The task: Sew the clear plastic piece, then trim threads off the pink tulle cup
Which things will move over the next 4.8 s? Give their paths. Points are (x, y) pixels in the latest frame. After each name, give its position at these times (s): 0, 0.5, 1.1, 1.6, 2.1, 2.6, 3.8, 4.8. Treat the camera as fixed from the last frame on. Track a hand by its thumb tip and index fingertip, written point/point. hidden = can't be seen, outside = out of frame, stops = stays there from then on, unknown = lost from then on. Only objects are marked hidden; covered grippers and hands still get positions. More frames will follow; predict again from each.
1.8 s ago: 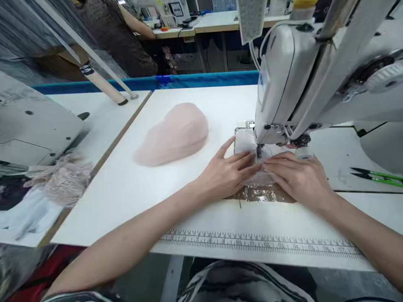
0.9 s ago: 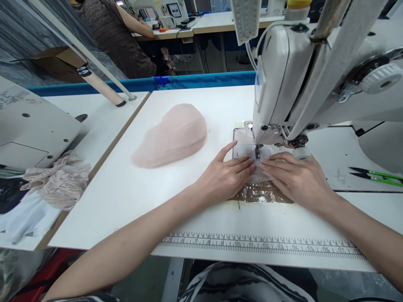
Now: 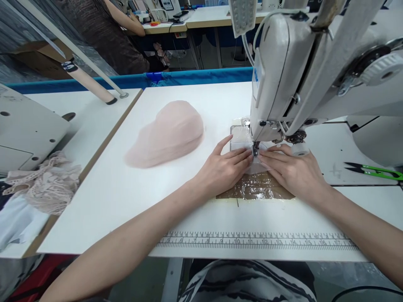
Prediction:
sheer pink tulle cup piece: (253, 156) (255, 169) (257, 173) (259, 172) (259, 172) (257, 173) (257, 171) (255, 165)
left hand: (247, 167)/(255, 158) (253, 176)/(243, 168) (251, 173)/(257, 162) (257, 185)/(259, 163) (258, 185)/(257, 161) (255, 209)/(257, 170) (246, 179)/(256, 168) (245, 178)/(255, 167)
right hand: (267, 160)/(259, 159) (279, 165)/(263, 165) (266, 168)/(263, 161) (266, 165)/(263, 151) (266, 164)/(263, 150) (268, 180)/(262, 174) (275, 179)/(263, 181) (269, 178)/(258, 177)

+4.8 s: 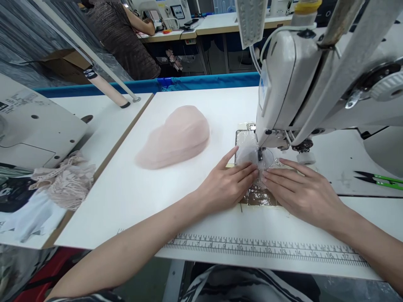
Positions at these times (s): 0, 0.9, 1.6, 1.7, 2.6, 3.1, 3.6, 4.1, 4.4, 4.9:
sheer pink tulle cup piece: (260, 170) (258, 157) (259, 155) (258, 154) (260, 214) (261, 207) (266, 217) (262, 222) stops
left hand: (250, 183)/(260, 172) (256, 182)/(256, 162) (255, 171)/(252, 149) (254, 168)/(250, 150) (267, 177)/(260, 181) (264, 179)/(258, 179) (272, 190)/(264, 186) (271, 184)/(247, 191) (272, 186)/(249, 193) (280, 188)/(258, 188)
right hand: (274, 184)/(263, 182) (268, 175)/(263, 167) (272, 172)/(269, 159) (274, 170)/(272, 158) (268, 194)/(274, 197) (274, 193)/(269, 182) (263, 190)/(261, 172) (270, 192)/(266, 175) (263, 202)/(256, 173) (260, 205)/(251, 176)

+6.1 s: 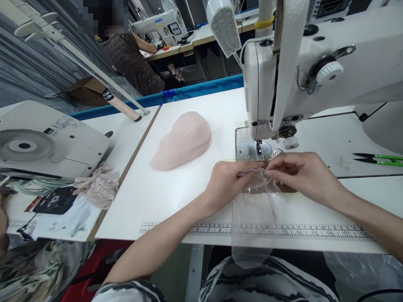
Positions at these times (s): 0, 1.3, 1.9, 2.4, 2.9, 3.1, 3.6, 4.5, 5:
sheer pink tulle cup piece: (254, 206) (256, 207) (254, 220) (260, 178) (264, 174) (262, 172) (261, 173) (262, 170) (261, 169)
left hand: (255, 172)/(265, 166) (264, 178)/(262, 171) (271, 199)/(272, 199) (257, 175)/(255, 153) (257, 177)/(264, 170) (255, 171)/(264, 164) (255, 169)/(262, 162) (257, 170)/(264, 161) (258, 168)/(262, 159)
right hand: (267, 173)/(267, 176) (271, 180)/(265, 182) (286, 202)/(267, 208) (269, 166)/(268, 169) (270, 158)/(266, 160) (276, 165)/(265, 160) (272, 164)/(266, 158) (274, 162)/(266, 156) (274, 161)/(266, 154)

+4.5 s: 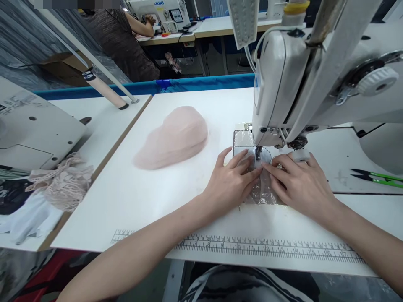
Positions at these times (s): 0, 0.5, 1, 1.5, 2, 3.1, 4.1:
sheer pink tulle cup piece: (260, 179) (260, 177) (254, 172) (260, 169) (261, 166) (252, 168) (253, 163)
left hand: (256, 179)/(263, 170) (256, 176)/(261, 166) (246, 195)/(251, 199) (261, 165)/(259, 170) (261, 168)/(254, 179) (250, 198)/(264, 185) (252, 185)/(262, 173)
right hand: (274, 171)/(265, 164) (274, 170)/(266, 162) (275, 196)/(263, 188) (277, 173)/(266, 175) (277, 163)/(268, 164) (276, 183)/(268, 189) (270, 169)/(264, 169)

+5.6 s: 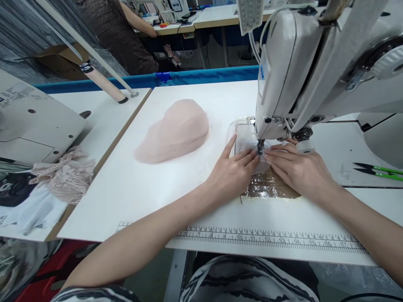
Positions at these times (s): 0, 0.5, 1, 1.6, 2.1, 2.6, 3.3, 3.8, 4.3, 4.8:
sheer pink tulle cup piece: (252, 149) (254, 148) (258, 169) (261, 168) (261, 168) (262, 168) (261, 163) (261, 162) (260, 158) (260, 155)
left hand: (252, 168)/(261, 157) (266, 185)/(257, 151) (244, 158)/(257, 155) (248, 167)/(261, 158) (248, 170)/(261, 158) (248, 170)/(261, 158) (256, 174)/(261, 163) (254, 173)/(259, 163) (258, 175)/(260, 161) (257, 170)/(258, 157)
right hand: (273, 158)/(266, 158) (280, 158)/(266, 154) (272, 175)/(260, 170) (272, 166)/(269, 152) (272, 165)/(267, 150) (273, 165)/(268, 150) (273, 174)/(266, 174) (272, 173)/(265, 175) (271, 171)/(263, 170) (270, 174)/(263, 171)

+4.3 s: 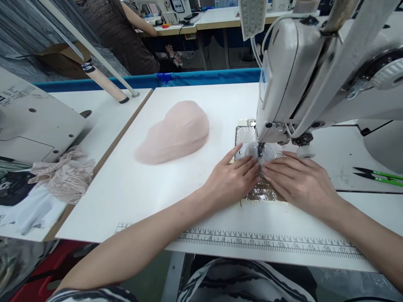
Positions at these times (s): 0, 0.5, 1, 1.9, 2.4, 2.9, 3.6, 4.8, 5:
sheer pink tulle cup piece: (261, 161) (261, 157) (258, 152) (272, 197) (237, 272) outside (139, 136) (175, 133) (147, 138)
left hand: (258, 177)/(261, 164) (257, 173)/(258, 160) (258, 163)/(255, 144) (263, 178)/(258, 181) (241, 229)/(232, 209) unknown
right hand: (272, 174)/(263, 172) (270, 177)/(264, 174) (268, 168)/(265, 159) (296, 212)/(278, 186) (274, 285)/(259, 239) (180, 235)/(191, 242) (163, 142)/(169, 93) (207, 122)/(202, 106) (185, 101)/(182, 94)

